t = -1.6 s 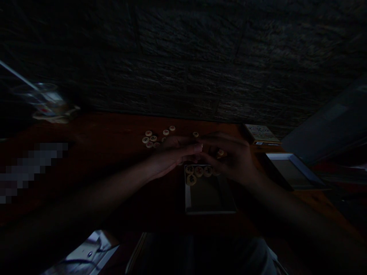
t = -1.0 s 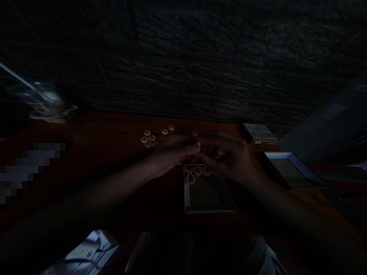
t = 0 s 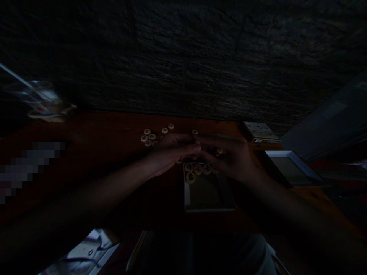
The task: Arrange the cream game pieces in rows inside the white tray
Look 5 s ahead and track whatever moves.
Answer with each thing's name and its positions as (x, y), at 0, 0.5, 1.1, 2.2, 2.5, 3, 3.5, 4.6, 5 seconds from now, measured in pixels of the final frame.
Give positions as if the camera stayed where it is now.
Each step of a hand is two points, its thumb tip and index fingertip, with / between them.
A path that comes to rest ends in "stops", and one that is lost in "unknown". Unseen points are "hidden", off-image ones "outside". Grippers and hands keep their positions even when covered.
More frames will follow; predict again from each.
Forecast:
left hand: (203, 147)/(204, 143) (203, 147)/(205, 143) (203, 145)/(204, 144) (203, 148)/(204, 143) (203, 150)/(202, 143) (199, 143)/(198, 136) (200, 146)/(200, 136) (200, 146)/(201, 137) (200, 149)/(203, 137)
right hand: (199, 154)/(192, 139) (200, 154)/(192, 140) (199, 153)/(192, 139) (198, 154)/(193, 141) (199, 152)/(194, 142) (198, 146)/(194, 135) stops

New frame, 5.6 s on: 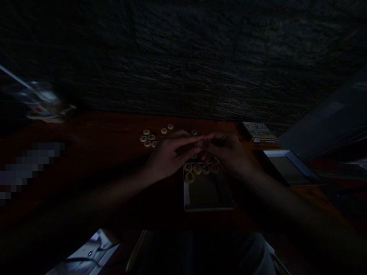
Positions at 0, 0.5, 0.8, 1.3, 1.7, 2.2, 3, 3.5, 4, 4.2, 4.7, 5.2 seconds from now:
left hand: (198, 149)/(205, 138) (197, 144)/(201, 139) (200, 148)/(202, 138) (198, 146)/(201, 134) (198, 148)/(207, 137) (197, 150)/(204, 140) (198, 146)/(201, 136) (200, 151)/(202, 137) (198, 150)/(204, 139) (198, 145)/(203, 139) (196, 141)/(197, 139) (201, 153)/(202, 141)

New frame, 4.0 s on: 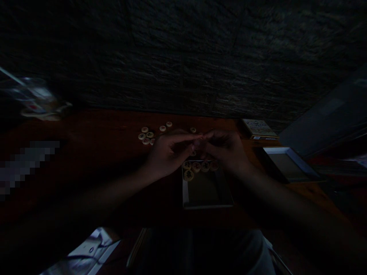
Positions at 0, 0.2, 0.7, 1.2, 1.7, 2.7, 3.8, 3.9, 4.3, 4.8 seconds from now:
cream round game piece with red character: (198, 143) (196, 142) (194, 140) (199, 143) (196, 137) (197, 141) (198, 142) (197, 142) (196, 139) (195, 136)
left hand: (197, 147)/(203, 136) (197, 142)/(202, 136) (195, 138)/(196, 136) (200, 150)/(201, 138) (199, 145)/(199, 132) (200, 147)/(200, 137) (196, 141)/(200, 136) (196, 141)/(201, 137) (199, 142)/(199, 133) (197, 140)/(193, 133)
right hand: (196, 143)/(196, 144) (198, 138)/(195, 145) (196, 144)/(196, 137) (193, 145)/(196, 144) (198, 139)/(194, 137) (197, 141)/(195, 139) (195, 146)/(195, 140) (195, 144)/(195, 142) (200, 136)/(194, 138) (197, 140)/(193, 134)

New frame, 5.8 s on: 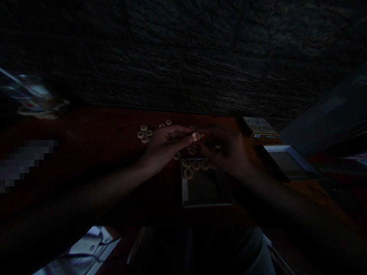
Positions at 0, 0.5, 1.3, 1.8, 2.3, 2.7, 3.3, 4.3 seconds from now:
cream round game piece with red character: (196, 137) (197, 138) (197, 139) (207, 133) (195, 146) (193, 154) (201, 170) hidden
left hand: (198, 137)/(196, 132) (189, 129)/(192, 132) (195, 136)/(193, 134) (186, 128)/(189, 132) (188, 131)/(191, 134) (186, 131)/(191, 132) (191, 136)/(195, 138) (195, 141)/(198, 142)
right hand: (197, 145)/(194, 134) (197, 145)/(196, 137) (197, 147)/(195, 138) (211, 137)/(204, 131) (199, 155)/(195, 143) (200, 162)/(192, 151) (214, 178)/(205, 173) (211, 181)/(193, 175)

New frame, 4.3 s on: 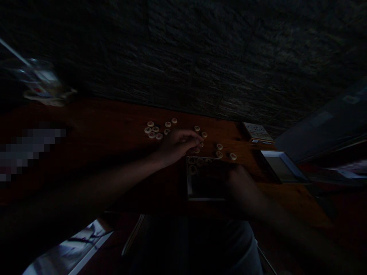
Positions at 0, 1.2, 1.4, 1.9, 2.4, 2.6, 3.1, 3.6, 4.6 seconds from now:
cream round game piece with red character: hidden hidden hidden hidden hidden hidden hidden (208, 123) (209, 133)
left hand: (202, 140)/(204, 142) (180, 116)/(184, 118) (171, 111)/(176, 112) (162, 112)/(164, 111) (160, 114)/(164, 115) (165, 128)/(168, 127) (163, 137)/(168, 135) (211, 125)/(208, 121) (214, 132)/(210, 129)
right hand: (213, 178)/(196, 172) (222, 130)/(218, 131) (219, 133)/(213, 131) (219, 133)/(212, 131) (219, 133)/(213, 132) (220, 133)/(214, 132) (220, 134)/(214, 133) (215, 130)/(210, 133) (210, 133)/(207, 134)

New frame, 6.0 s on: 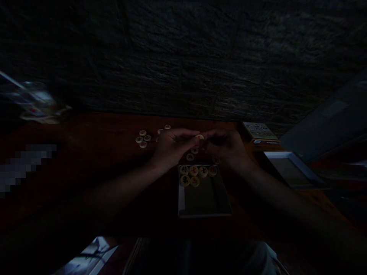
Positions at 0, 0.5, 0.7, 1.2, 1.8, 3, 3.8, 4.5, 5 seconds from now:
right hand: (198, 144)/(199, 140) (201, 135)/(198, 138) (199, 140)/(198, 133) (199, 138)/(200, 140) (198, 140)/(199, 140) (200, 142)/(200, 135) (202, 135)/(201, 140) (203, 139)/(200, 130) (201, 138)/(200, 131)

